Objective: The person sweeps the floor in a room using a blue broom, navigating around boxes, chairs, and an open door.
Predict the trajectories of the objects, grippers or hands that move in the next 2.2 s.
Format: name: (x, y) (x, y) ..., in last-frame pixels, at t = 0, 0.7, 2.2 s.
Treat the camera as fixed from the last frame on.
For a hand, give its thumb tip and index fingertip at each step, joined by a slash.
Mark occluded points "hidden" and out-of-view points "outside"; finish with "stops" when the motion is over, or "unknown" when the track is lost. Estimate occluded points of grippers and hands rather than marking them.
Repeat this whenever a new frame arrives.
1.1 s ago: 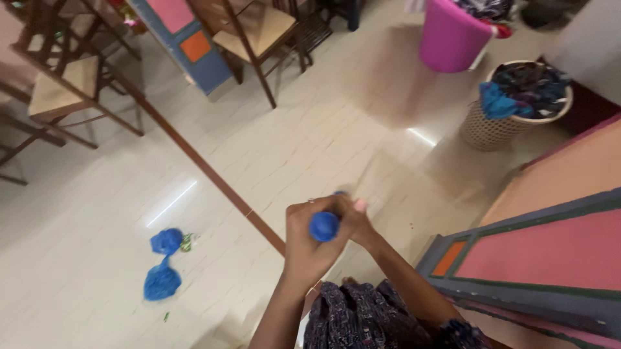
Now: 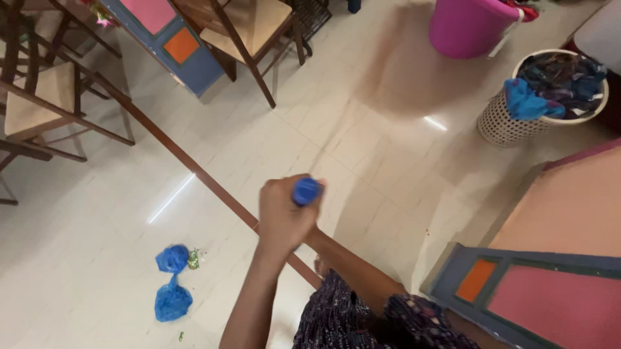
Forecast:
blue broom: (308, 194) (335, 183) (447, 190)
left hand: (323, 184)/(313, 208) (311, 171)/(300, 192) (424, 195)/(409, 205)
right hand: (277, 212)/(277, 213) (345, 185)/(344, 181) (433, 196)/(436, 193)

